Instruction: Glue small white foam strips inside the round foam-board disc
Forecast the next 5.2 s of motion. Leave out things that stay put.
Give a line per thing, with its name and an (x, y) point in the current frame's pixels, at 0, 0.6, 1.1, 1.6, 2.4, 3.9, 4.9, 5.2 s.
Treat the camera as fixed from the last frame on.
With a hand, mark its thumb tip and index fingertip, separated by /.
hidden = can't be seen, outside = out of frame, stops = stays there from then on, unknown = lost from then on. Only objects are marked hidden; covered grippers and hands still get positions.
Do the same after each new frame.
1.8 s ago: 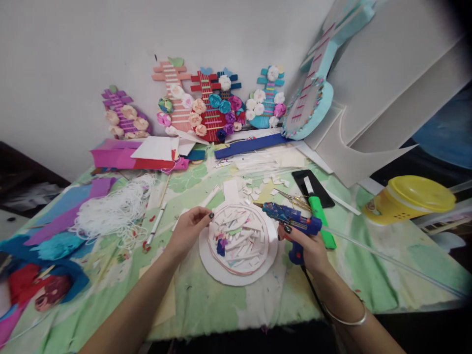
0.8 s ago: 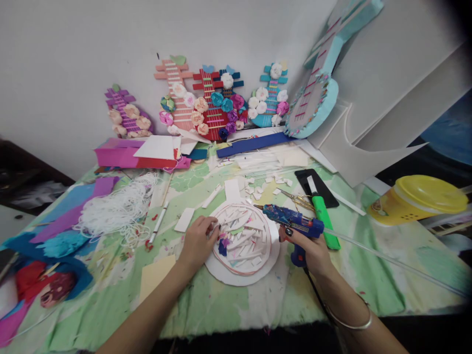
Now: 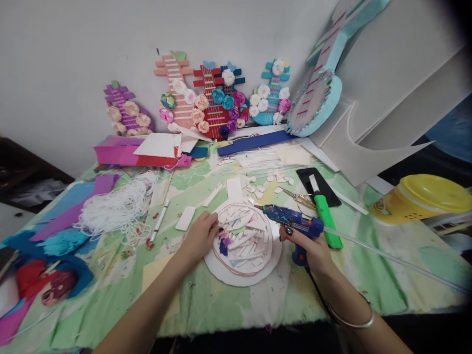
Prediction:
blue hot glue gun: (296, 220) (297, 221) (301, 221) (312, 214) (310, 216) (295, 224) (290, 225) (282, 231)
small white foam piece: hidden hidden hidden hidden (256, 192) (250, 203) (253, 218) hidden
left hand: (217, 227)/(217, 230) (219, 232)/(223, 232) (212, 231)/(221, 228) (228, 210)/(228, 213) (254, 193)/(255, 191) (246, 208)/(247, 198) (251, 221)/(258, 219) (250, 224)/(260, 221)
right hand: (286, 229)/(284, 237) (288, 229)/(285, 236) (290, 230)/(287, 236) (303, 221)/(297, 229) (300, 223)/(294, 228) (287, 234)/(288, 238) (282, 234)/(280, 233) (276, 239)/(284, 246)

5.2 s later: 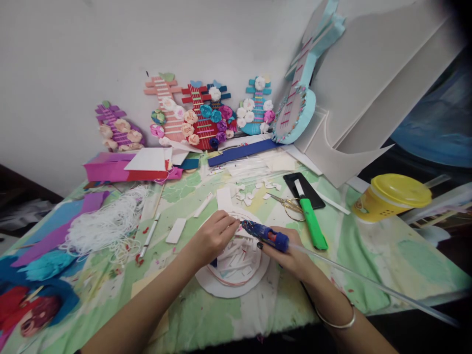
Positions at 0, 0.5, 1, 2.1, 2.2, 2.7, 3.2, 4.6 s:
blue hot glue gun: (267, 236) (284, 219) (284, 219) (284, 221) (285, 220) (289, 216) (286, 222) (285, 223)
small white foam piece: hidden hidden hidden hidden hidden hidden (235, 202) (221, 240)
left hand: (236, 232)/(246, 228) (242, 227)/(246, 228) (244, 230)/(244, 235) (245, 237)/(243, 240) (246, 236)/(245, 241) (239, 198)/(245, 196) (234, 205)/(234, 201) (217, 246)/(225, 239)
right hand: (261, 245)/(270, 251) (276, 226)/(280, 235) (276, 226)/(284, 239) (275, 228)/(282, 239) (276, 227)/(282, 237) (281, 221)/(282, 231) (275, 233)/(274, 236) (275, 233)/(278, 243)

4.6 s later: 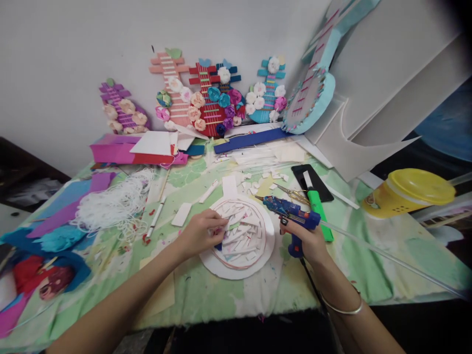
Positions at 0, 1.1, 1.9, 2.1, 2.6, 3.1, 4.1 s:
blue hot glue gun: (294, 212) (297, 211) (305, 205) (299, 212) (289, 219) (295, 215) (300, 211)
small white foam piece: hidden hidden (257, 185) (248, 189) (248, 201) (233, 195) hidden
left hand: (223, 231)/(231, 225) (224, 234)/(225, 245) (253, 190)/(254, 189) (245, 191)/(245, 188) (249, 207)/(251, 201) (233, 198)/(232, 194) (226, 209)/(227, 210)
right hand: (283, 221)/(285, 231) (287, 220)/(286, 228) (293, 213)/(289, 219) (286, 221)/(284, 222) (278, 228)/(281, 229) (283, 224)/(282, 226) (288, 221)/(287, 226)

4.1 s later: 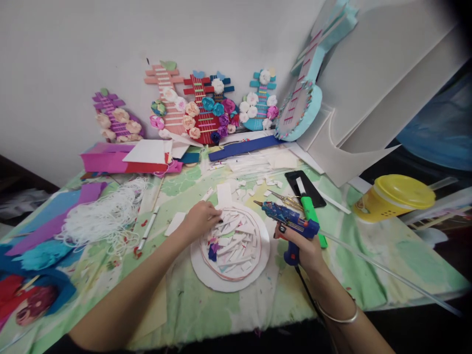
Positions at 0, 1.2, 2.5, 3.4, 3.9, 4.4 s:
blue hot glue gun: (293, 219) (295, 217) (284, 226) (298, 219) stops
left hand: (220, 218)/(222, 218) (238, 204)/(234, 205) (245, 214)/(244, 209) (240, 258)/(247, 259) (244, 259)/(253, 257) (241, 267)/(246, 257)
right hand: (281, 229)/(281, 234) (283, 225)/(282, 231) (274, 237)/(274, 241) (288, 228)/(285, 235) stops

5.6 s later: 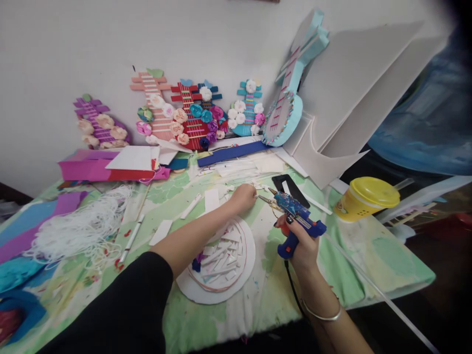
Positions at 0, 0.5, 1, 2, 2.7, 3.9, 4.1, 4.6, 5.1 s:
blue hot glue gun: (299, 214) (293, 216) (272, 223) (260, 216) (252, 206) (242, 240) (244, 237) (244, 234) (242, 238)
small white foam piece: hidden (240, 196) (183, 222) (170, 227) (176, 224) (201, 240) (198, 239) (198, 234) (204, 240)
left hand: (255, 198)/(255, 202) (238, 198)/(241, 199) (185, 228)/(178, 227) (173, 229)/(168, 232) (176, 226)/(173, 227) (204, 246)/(201, 235) (201, 244)/(198, 233) (200, 238)/(196, 229) (205, 244)/(203, 235)
right hand: (288, 219)/(283, 225) (282, 221)/(278, 227) (262, 234)/(261, 238) (255, 223)/(256, 227) (246, 213)/(246, 221) (235, 255)/(232, 250) (234, 254)/(234, 245) (234, 248)/(238, 250) (234, 252)/(235, 247)

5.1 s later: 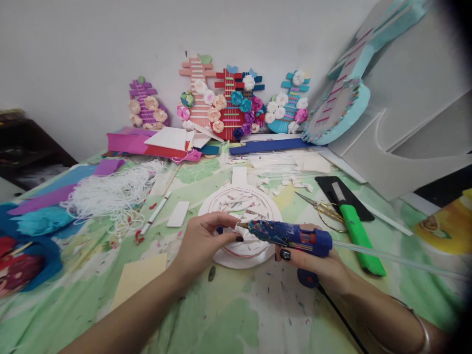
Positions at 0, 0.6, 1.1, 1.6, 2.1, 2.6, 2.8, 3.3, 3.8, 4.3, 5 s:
blue hot glue gun: (294, 237) (313, 216) (311, 219) (312, 217) (352, 192) (340, 192) (342, 193) (331, 198) (325, 203) (319, 204) (313, 207)
small white foam piece: hidden hidden hidden hidden hidden hidden hidden (268, 180) (270, 185) (241, 179) (221, 206)
left hand: (240, 234)/(238, 223) (234, 229)/(234, 224) (235, 233)/(246, 234) (237, 239)/(243, 241) (235, 218)/(242, 218) (261, 178)/(255, 182) (260, 183)/(258, 183) (267, 181)/(267, 178) (268, 190)/(269, 182) (241, 185)/(241, 179) (218, 210)/(223, 208)
right hand: (282, 253)/(279, 247) (296, 224)/(292, 230) (292, 228)/(286, 230) (293, 226)/(290, 229) (335, 194)/(329, 204) (326, 196)/(316, 207) (327, 198)/(317, 209) (315, 203)/(311, 215) (310, 211)/(312, 230) (305, 212)/(302, 224) (299, 217)/(297, 226)

